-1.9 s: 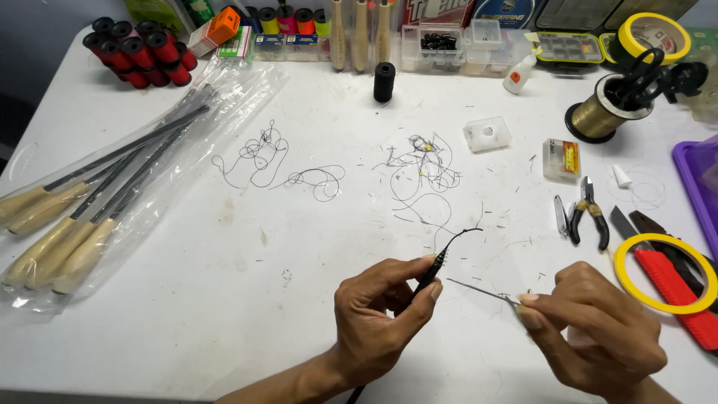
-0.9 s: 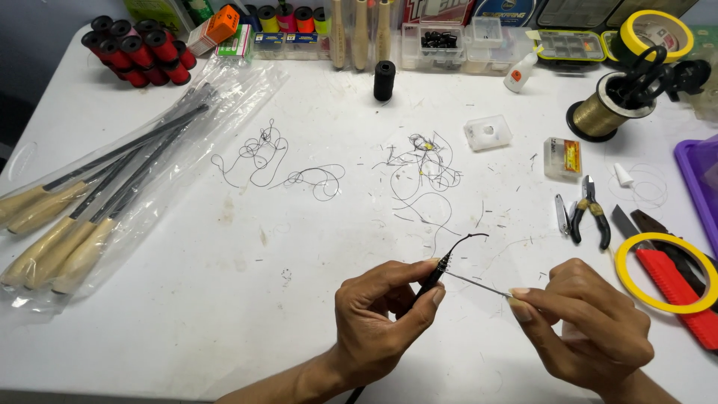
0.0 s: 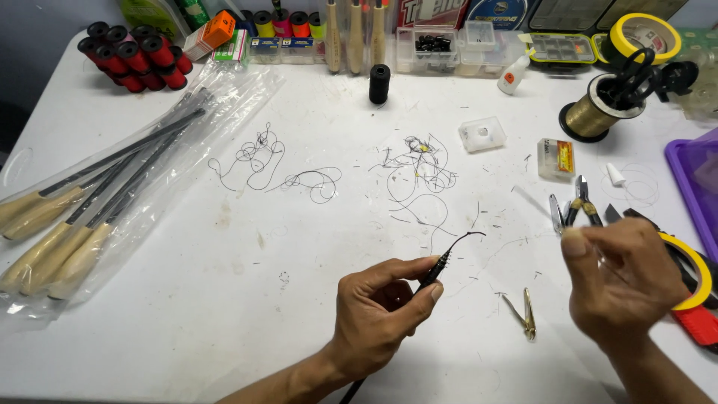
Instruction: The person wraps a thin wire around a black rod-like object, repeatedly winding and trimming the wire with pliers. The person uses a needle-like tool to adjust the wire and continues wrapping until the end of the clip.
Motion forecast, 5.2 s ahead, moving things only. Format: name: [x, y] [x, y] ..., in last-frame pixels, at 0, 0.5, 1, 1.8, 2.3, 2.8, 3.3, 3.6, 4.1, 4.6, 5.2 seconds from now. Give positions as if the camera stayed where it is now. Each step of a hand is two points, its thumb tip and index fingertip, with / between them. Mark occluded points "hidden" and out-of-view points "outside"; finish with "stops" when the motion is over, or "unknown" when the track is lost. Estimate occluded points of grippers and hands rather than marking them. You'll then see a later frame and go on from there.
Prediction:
black fishing rod with wooden handle: [429, 281] [437, 280] [425, 270] [427, 255] [417, 249] [415, 244] [414, 244] [414, 244] [413, 245] [413, 245] [417, 226]
long metal needle tool: [541, 209] [500, 151] [505, 165] stops
gold nail clipper: [525, 318] [525, 318] [525, 318] [553, 256] [479, 220] [474, 222] [474, 226] [473, 226] [473, 228] [474, 231] [542, 235]
left hand: [436, 291]/[439, 262] [444, 291]/[451, 269] [427, 282]/[449, 262] [435, 267]/[449, 233] [433, 254]/[451, 235] [429, 251]/[451, 230] [430, 250]/[452, 228] [430, 249]/[451, 229] [429, 250]/[450, 228] [430, 251]/[450, 230] [425, 235]/[431, 195]
right hand: [570, 232]/[575, 239] [504, 161]/[511, 169] [524, 277]/[532, 265] [554, 268]/[559, 269] [488, 251]/[483, 203] [482, 252]/[478, 205] [481, 258]/[481, 210] [479, 255]/[478, 211] [481, 257]/[479, 214] [485, 256]/[484, 215] [546, 246]/[570, 195]

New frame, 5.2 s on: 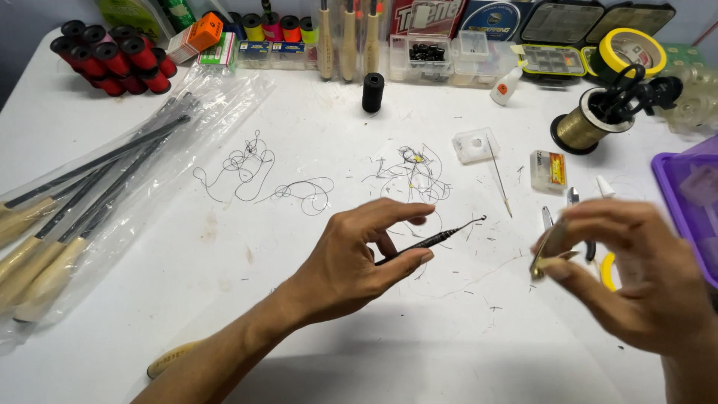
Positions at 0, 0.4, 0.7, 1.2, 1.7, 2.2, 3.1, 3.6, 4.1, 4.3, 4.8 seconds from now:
black fishing rod with wooden handle: [417, 247] [417, 234] [436, 259] [450, 300] [434, 313] [432, 315] [422, 301] [422, 301] [423, 305] stops
gold nail clipper: [545, 256] [502, 331] [509, 339] stops
left hand: [426, 256]/[433, 215] [422, 245]/[419, 237] [437, 274]/[434, 267] [450, 317]/[449, 309] [442, 328]/[432, 313] [431, 331]/[431, 319] [424, 320]/[419, 305] [415, 316]/[423, 310] [415, 320]/[432, 306] [426, 329]/[416, 313] [417, 322]/[420, 317]
right hand: [548, 266]/[573, 215] [488, 328]/[507, 326] [500, 304]/[496, 283] [499, 300]/[461, 291] [511, 329]/[505, 334] [517, 325]/[510, 326] [520, 312]/[512, 313] stops

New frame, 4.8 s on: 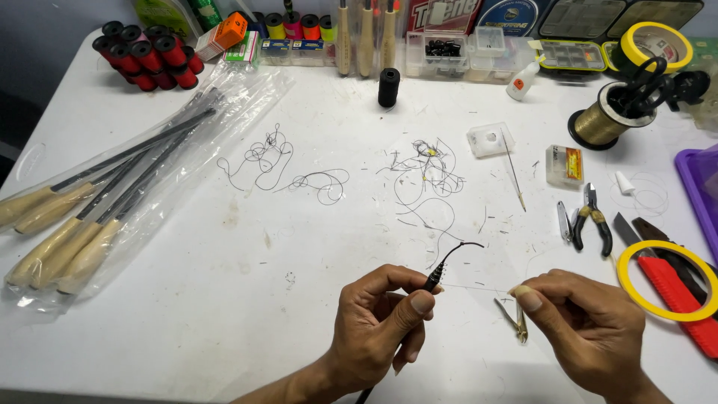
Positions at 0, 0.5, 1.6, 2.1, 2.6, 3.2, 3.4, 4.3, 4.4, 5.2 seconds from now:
black fishing rod with wooden handle: [430, 285] [426, 280] [422, 277] [422, 281] [417, 287] [423, 277] [425, 274] [429, 279] [421, 287] [423, 271]
left hand: [424, 296]/[428, 294] [425, 293]/[425, 289] [416, 286]/[429, 289] [423, 293]/[423, 296] [431, 300]/[414, 285] [426, 289]/[416, 286] [415, 283]/[432, 288] [424, 290]/[437, 284] [436, 299]/[439, 280] [446, 273]/[443, 282]

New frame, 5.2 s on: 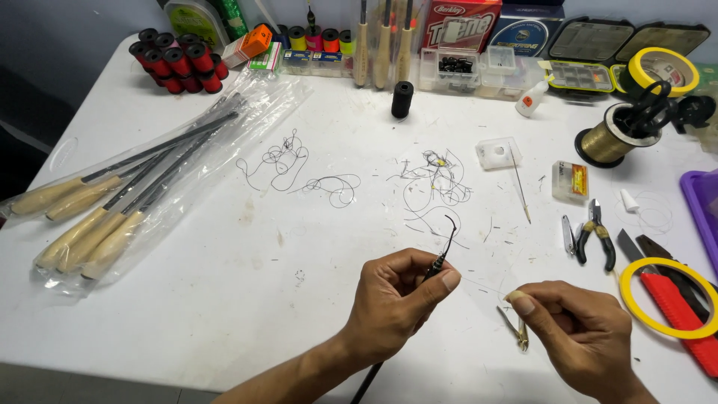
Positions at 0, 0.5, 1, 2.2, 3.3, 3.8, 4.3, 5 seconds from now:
black fishing rod with wooden handle: [432, 273] [425, 237] [404, 221] [413, 247] [437, 251] [458, 281] stops
long metal needle tool: [519, 185] [519, 185] [523, 156] [538, 162] [546, 170] [537, 315] [532, 312] [532, 312]
left hand: [455, 275]/[451, 283] [445, 237]/[443, 252] [422, 220]/[421, 231] [431, 248]/[428, 259] [458, 252]/[455, 267] [483, 281]/[477, 294] [487, 281]/[483, 292] [488, 283]/[485, 294]
right hand: [519, 302]/[513, 303] [539, 210]/[531, 195] [523, 169]/[532, 177] [542, 166]/[544, 171] [560, 183]/[562, 187] [565, 329]/[579, 317] [549, 321]/[564, 312] [551, 320]/[564, 314]

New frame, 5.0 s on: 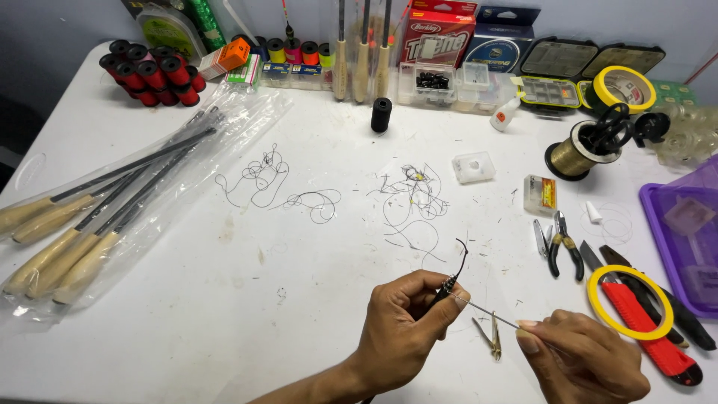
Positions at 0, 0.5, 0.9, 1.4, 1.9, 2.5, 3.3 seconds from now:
black fishing rod with wooden handle: [440, 296] [424, 284] [421, 282] [424, 284] [423, 283] [431, 285] [434, 290]
long metal needle tool: [505, 321] [530, 237] [513, 183] [511, 184] [518, 188] [499, 307] [492, 310]
left hand: [464, 296]/[461, 305] [446, 284]/[443, 297] [441, 283]/[439, 297] [444, 285]/[442, 297] [444, 285]/[443, 295] [438, 297]/[429, 261] [443, 300]/[430, 262]
right hand: [522, 328]/[534, 322] [549, 252]/[553, 254] [521, 186]/[522, 193] [516, 185]/[517, 190] [526, 192]/[528, 198] [523, 320]/[532, 314] [507, 321]/[516, 315]

